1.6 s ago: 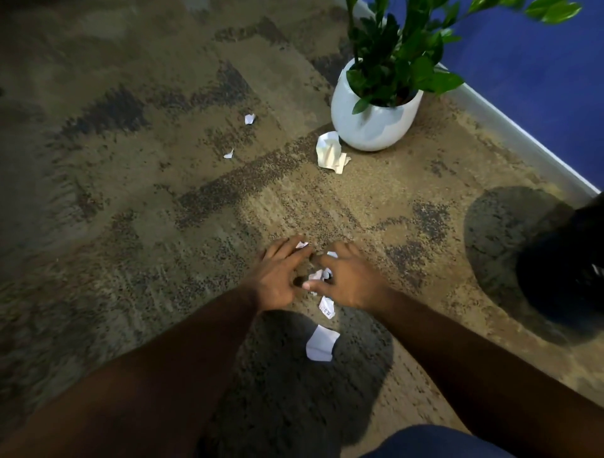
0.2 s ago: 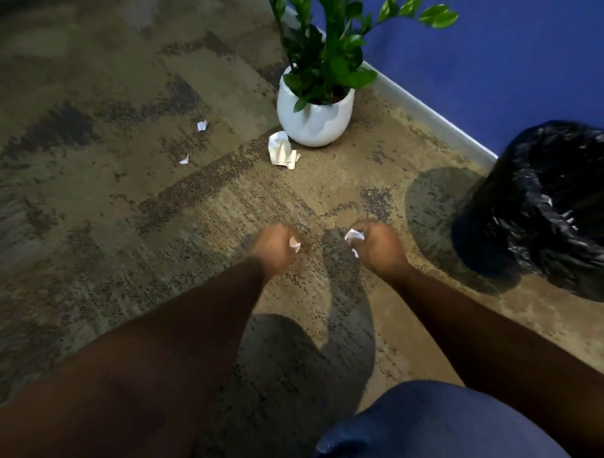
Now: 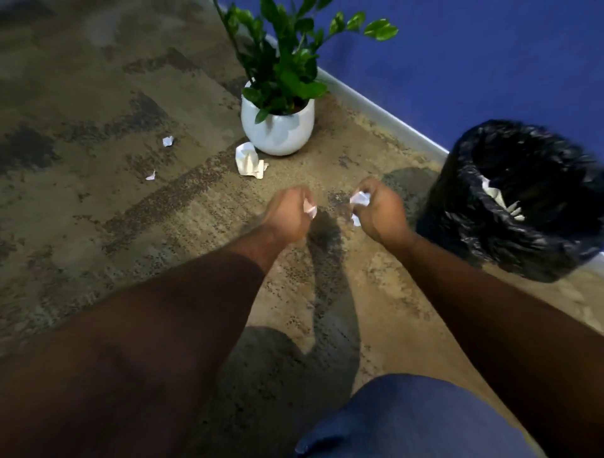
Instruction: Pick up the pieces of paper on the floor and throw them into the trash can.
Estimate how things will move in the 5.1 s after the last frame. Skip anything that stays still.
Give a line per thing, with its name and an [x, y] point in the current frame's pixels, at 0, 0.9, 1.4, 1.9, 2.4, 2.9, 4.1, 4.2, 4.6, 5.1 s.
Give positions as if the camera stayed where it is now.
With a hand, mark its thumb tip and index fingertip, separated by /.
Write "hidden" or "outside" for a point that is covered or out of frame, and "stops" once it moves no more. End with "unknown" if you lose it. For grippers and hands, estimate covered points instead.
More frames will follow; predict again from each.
white paper scraps (large bunch): [359, 202] [541, 184] hidden hidden hidden hidden hidden hidden hidden hidden
crumpled cream paper: [249, 161] [249, 161] [249, 161] [249, 161] [249, 161] [243, 159] [254, 178] [261, 182] [301, 176] [431, 134]
left hand: [313, 210]/[316, 205] [537, 182]/[554, 147] [454, 138]/[460, 118] [290, 159]/[293, 155] [204, 169]/[206, 160] [167, 187]/[174, 175] [180, 152]/[184, 154] [198, 153]/[201, 156] [258, 160]/[258, 163] [391, 134]/[399, 143]
right hand: [356, 199]/[355, 197] [546, 173]/[557, 163] [489, 141]/[488, 139] [297, 169]/[307, 156] [236, 178]/[246, 151] [236, 176]/[240, 153] [243, 184]/[241, 180] [247, 195]/[246, 190] [300, 175]/[293, 175] [436, 141]/[424, 130]

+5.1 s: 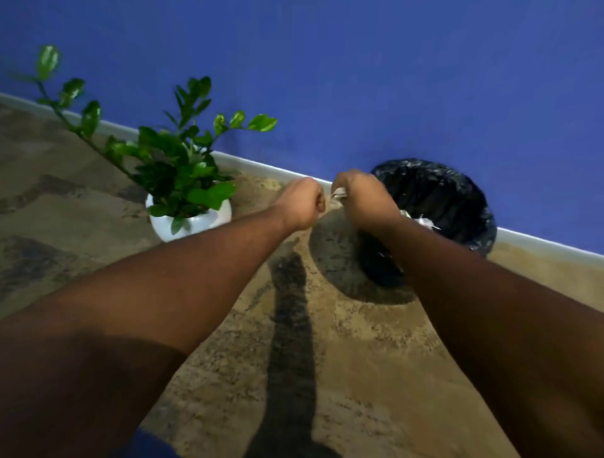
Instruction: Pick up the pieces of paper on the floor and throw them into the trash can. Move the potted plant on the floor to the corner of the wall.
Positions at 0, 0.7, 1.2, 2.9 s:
crumpled cream paper: [339, 195] [425, 194] hidden hidden
left hand: [308, 208]/[318, 213] [408, 208]/[418, 200] [385, 205]/[393, 182] [136, 207]/[148, 220]
right hand: [346, 202]/[333, 196] [427, 206]/[424, 195] [419, 217]/[418, 201] unknown

